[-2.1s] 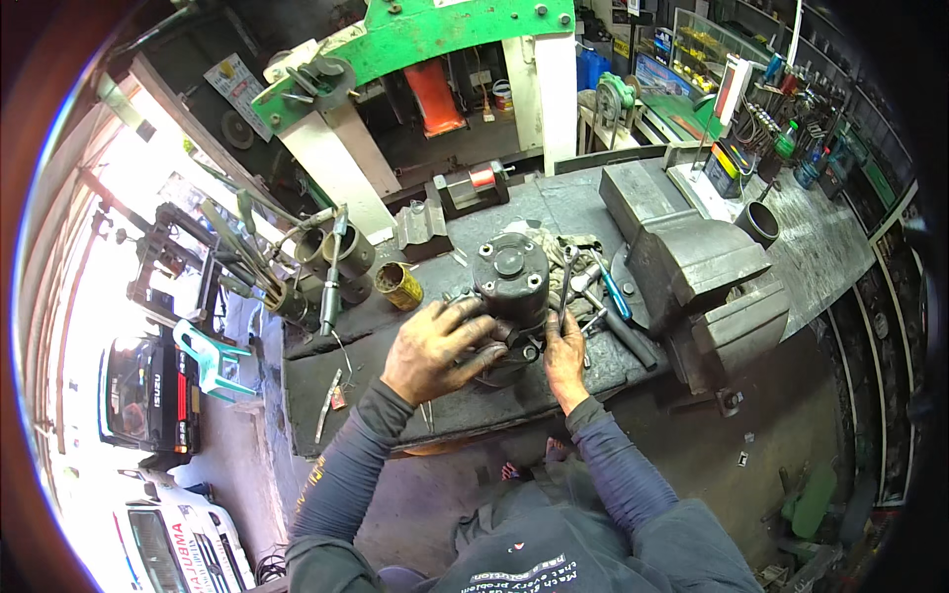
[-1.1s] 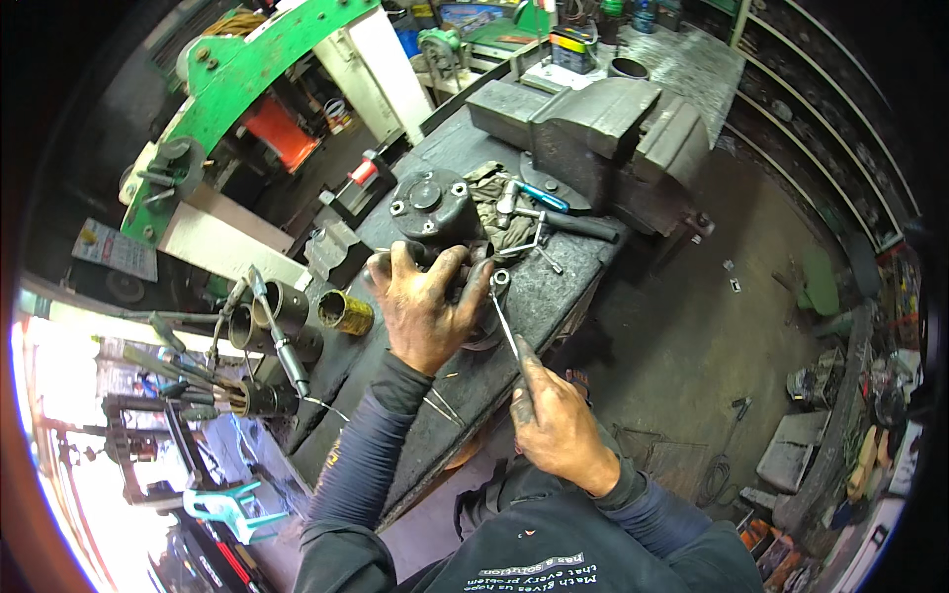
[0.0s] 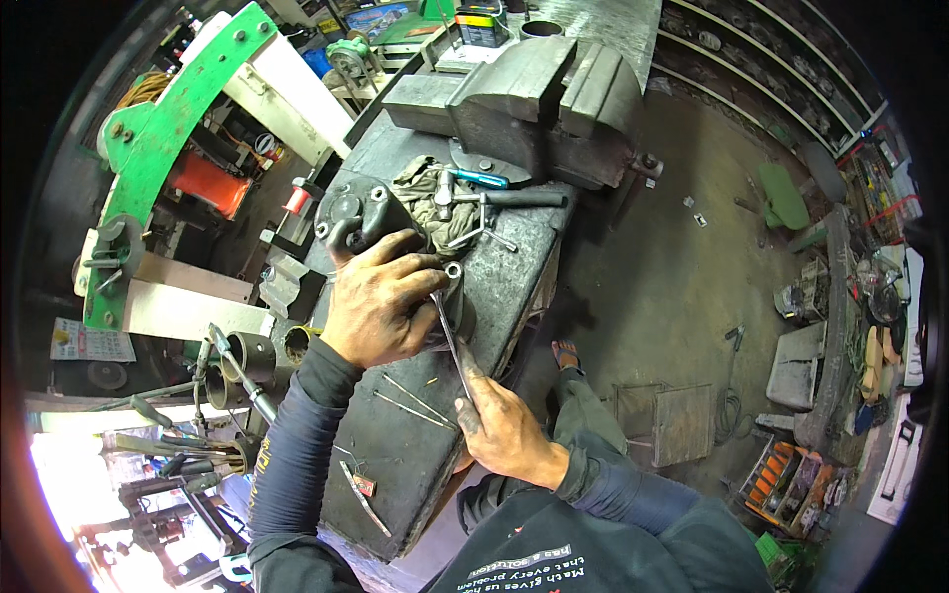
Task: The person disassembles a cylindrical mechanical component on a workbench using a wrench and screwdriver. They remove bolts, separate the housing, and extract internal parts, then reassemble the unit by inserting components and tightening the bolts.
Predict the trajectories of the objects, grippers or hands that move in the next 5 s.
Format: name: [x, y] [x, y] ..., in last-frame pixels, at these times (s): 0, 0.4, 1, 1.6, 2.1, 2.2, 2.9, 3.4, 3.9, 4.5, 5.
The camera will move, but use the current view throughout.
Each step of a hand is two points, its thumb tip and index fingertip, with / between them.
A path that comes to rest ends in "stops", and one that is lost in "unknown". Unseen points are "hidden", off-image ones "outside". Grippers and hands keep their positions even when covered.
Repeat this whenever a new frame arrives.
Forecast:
silver combination wrench: [454, 353] [465, 371] [465, 371] [457, 333] [454, 331] [457, 335] [458, 336] [460, 281] [469, 325] [467, 343] [479, 345]
starter motor body with armature: [442, 314] [435, 317] [437, 312] [434, 308] [439, 302] [442, 303] [425, 303] [427, 290] [427, 303] [432, 323] [447, 323]
left hand: [419, 307]/[440, 278] [441, 303]/[443, 284] [430, 313]/[444, 281] [434, 318]/[446, 276] [443, 295]/[435, 272] [444, 311]/[435, 269] [438, 314]/[404, 269] [424, 293]/[403, 267] [443, 298]/[438, 270] [410, 259]/[402, 255] [438, 281]/[438, 260]
right hand: [458, 404]/[467, 341] [437, 539]/[438, 519] [435, 501]/[459, 484] [455, 350]/[475, 325] [452, 354]/[461, 337] [452, 355]/[460, 338] [459, 354]/[464, 334] [475, 316]/[473, 286] [489, 353]/[493, 336] [485, 352]/[487, 335] [481, 344]/[481, 328]

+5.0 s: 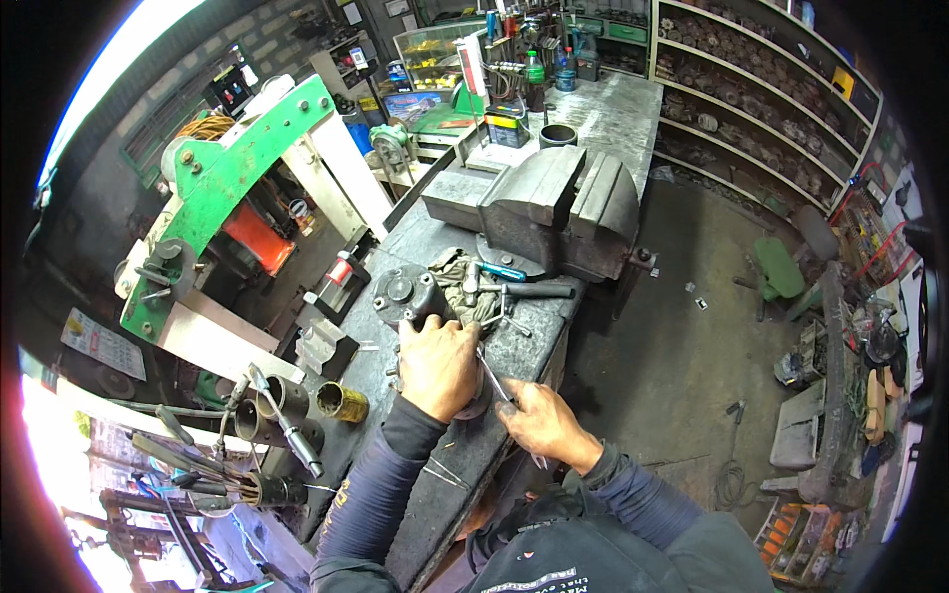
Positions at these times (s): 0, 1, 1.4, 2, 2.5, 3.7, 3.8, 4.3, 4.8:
silver combination wrench: [504, 393] [474, 387] [511, 322] [498, 307] stops
starter motor body with armature: [472, 388] [461, 368] [467, 376] [457, 344] [458, 362] stops
left hand: [467, 354]/[467, 336] [459, 342]/[463, 315] [470, 358]/[467, 322] [427, 339]/[418, 345] [442, 350]/[441, 327] [450, 390]/[448, 356] [449, 388]/[448, 355] [449, 385]/[447, 354] [454, 374]/[451, 347]
right hand: [500, 405]/[499, 395] [480, 421]/[484, 376] [518, 340]/[518, 324] [490, 322]/[492, 319] [471, 373]/[468, 357] [470, 370]/[469, 359] [470, 369]/[468, 357] stops

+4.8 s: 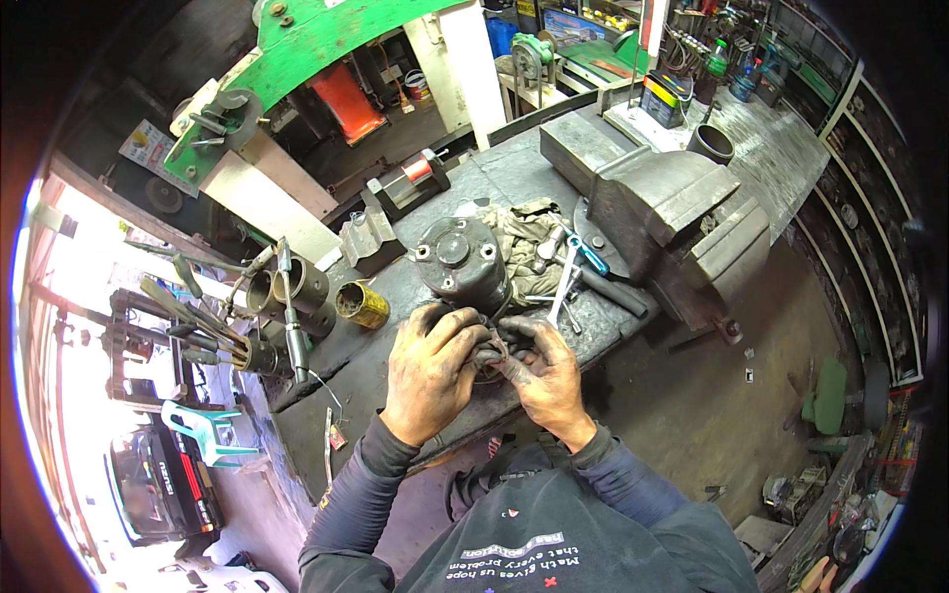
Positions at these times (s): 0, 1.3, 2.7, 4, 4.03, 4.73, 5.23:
starter motor body with armature: [488, 353] [433, 340] [493, 329] [495, 334] [494, 334] [466, 330] [466, 330]
dark cylindrical motor housing: [473, 282] [482, 281] [481, 283] [484, 275] [481, 272] [330, 291] [390, 459]
round dark metal end cap: [454, 251] [476, 251] [454, 264] [451, 259] [447, 254] [256, 303] hidden
left hand: [475, 357]/[485, 330] [464, 376]/[409, 326] [497, 292]/[456, 225] [492, 284]/[452, 222] [492, 284]/[452, 222] [245, 306]/[257, 270] [331, 478]/[350, 436]
right hand: [495, 358]/[499, 335] [568, 337]/[571, 323] [480, 330]/[472, 259] [490, 334]/[477, 270] [491, 333]/[476, 270] [500, 318]/[493, 247] [514, 482]/[478, 412]

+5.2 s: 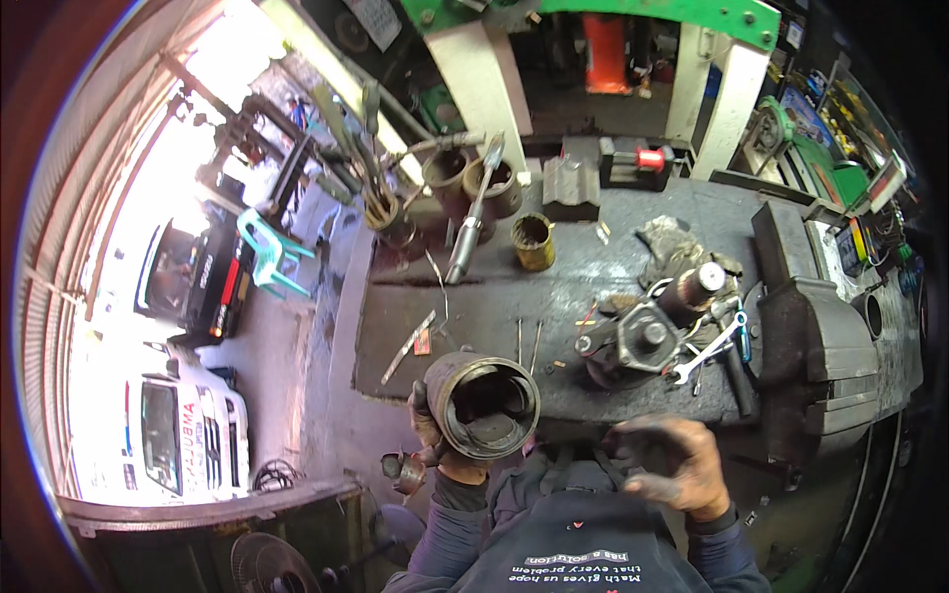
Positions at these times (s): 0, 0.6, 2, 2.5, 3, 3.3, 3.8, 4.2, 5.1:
dark cylindrical motor housing: [483, 403] [459, 431] [474, 390] [456, 368] [455, 360] [464, 357] [468, 364] [470, 363] [467, 380]
round dark metal end cap: hidden hidden [434, 376] [440, 354] [446, 334] [466, 339] [440, 334] hidden hidden
blue-handled screwdriver: [744, 341] [744, 341] [744, 341] [744, 341] [740, 335] [747, 332] [828, 433] [492, 403] [454, 385]
left hand: [412, 387]/[458, 358] [410, 423]/[440, 398] [433, 376]/[442, 356] [461, 359]/[442, 320] [449, 352]/[435, 313] [478, 368]/[455, 334] [418, 344]/[444, 330] [428, 345]/[458, 333] [424, 364]/[463, 354]
right hand: [614, 502]/[624, 423] [462, 469]/[472, 385] [456, 416]/[493, 369] [683, 427]/[696, 421] [735, 351]/[747, 343] [740, 343]/[757, 342] [843, 449]/[862, 431] [509, 434]/[527, 400] [464, 399]/[463, 372]

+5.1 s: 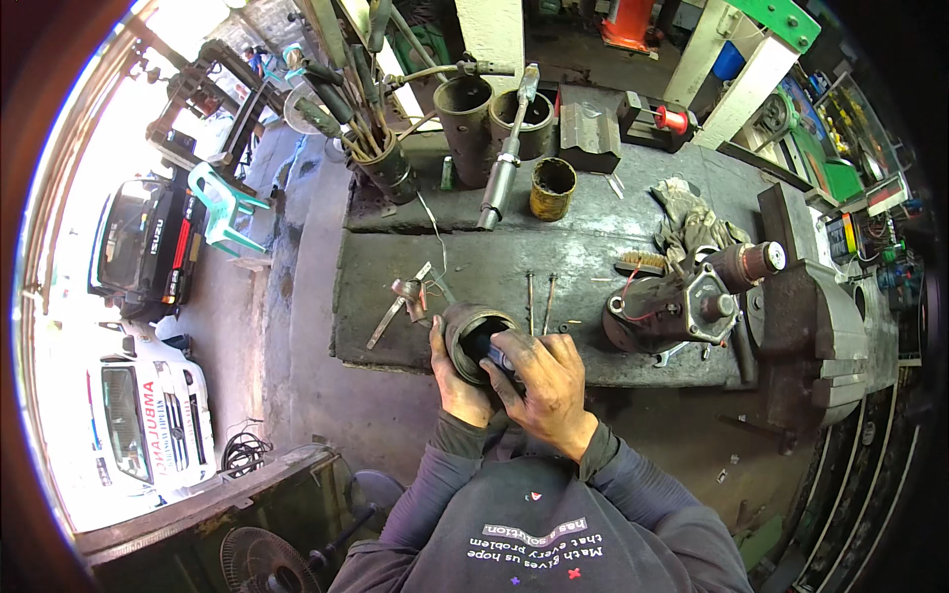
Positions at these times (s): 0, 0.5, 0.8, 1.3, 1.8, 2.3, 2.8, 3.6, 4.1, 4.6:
dark cylindrical motor housing: [480, 344] [482, 341] [483, 339] [484, 339] [483, 338] [483, 337] [464, 368] [488, 342] [471, 358] [470, 364]
round dark metal end cap: hidden hidden hidden hidden hidden hidden [442, 326] [481, 308] [513, 288] [500, 292]
blue-handled screwdriver: [501, 359] [504, 354] [502, 357] [497, 359] [493, 361] [545, 382] [576, 270] [571, 248] stops
left hand: [429, 326]/[474, 313] [433, 328]/[475, 311] [436, 329]/[475, 311] [453, 333]/[461, 310] [436, 328]/[474, 312] [451, 322]/[473, 304] [477, 354]/[451, 314] [493, 361]/[465, 291] [482, 376]/[448, 320] [481, 381]/[446, 327]
right hand: [492, 370]/[498, 339] [495, 368]/[501, 337] [491, 368]/[495, 338] [492, 370]/[493, 341] [487, 372]/[490, 343] [541, 404]/[562, 371] [575, 305]/[581, 299] [469, 318]/[489, 282] [531, 252]/[516, 265] [510, 263]/[507, 273]

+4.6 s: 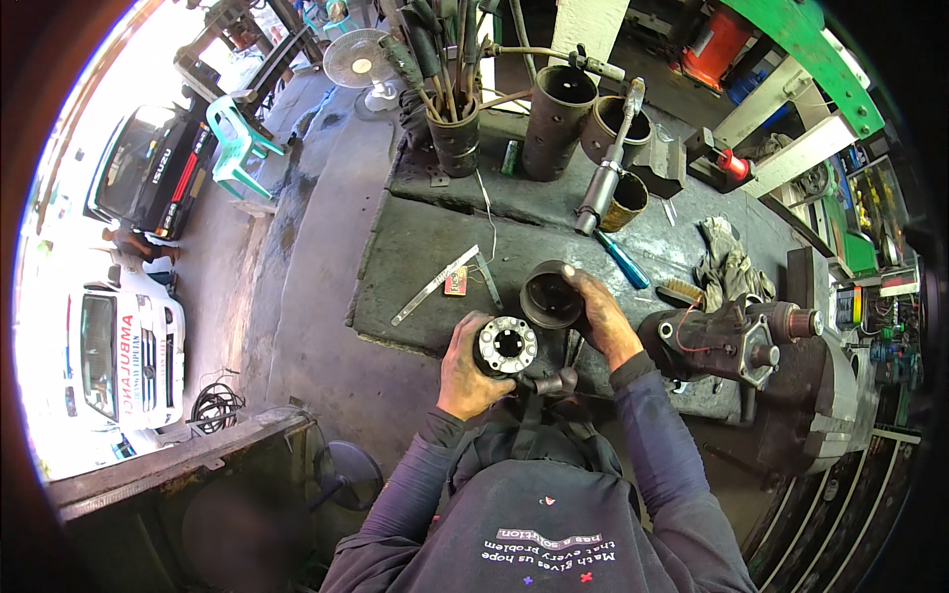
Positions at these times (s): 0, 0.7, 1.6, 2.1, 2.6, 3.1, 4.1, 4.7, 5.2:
dark cylindrical motor housing: [504, 360] [509, 321] [536, 348] [536, 344] [519, 348] [516, 349] [518, 345] [510, 344] [521, 340]
round dark metal end cap: [553, 294] [551, 274] stops
ring-shaped metal brush holder: [507, 344] [513, 296] [552, 324] [547, 326] [520, 330] [526, 334] [530, 333] [521, 333] [534, 325]
left hand: [511, 379]/[487, 318] [517, 345]/[493, 289] [535, 369]/[523, 303] [543, 366]/[523, 301] [533, 364]/[512, 298] [525, 369]/[514, 307] [517, 359]/[507, 314] [510, 357]/[505, 312] [523, 360]/[511, 306]
right hand: [567, 265]/[552, 273] [526, 316]/[520, 278] [562, 348]/[550, 309] [548, 360]/[555, 306] [518, 369]/[541, 298] [528, 369]/[544, 300] [525, 371]/[531, 336] [513, 367]/[517, 346] [528, 360]/[549, 300]

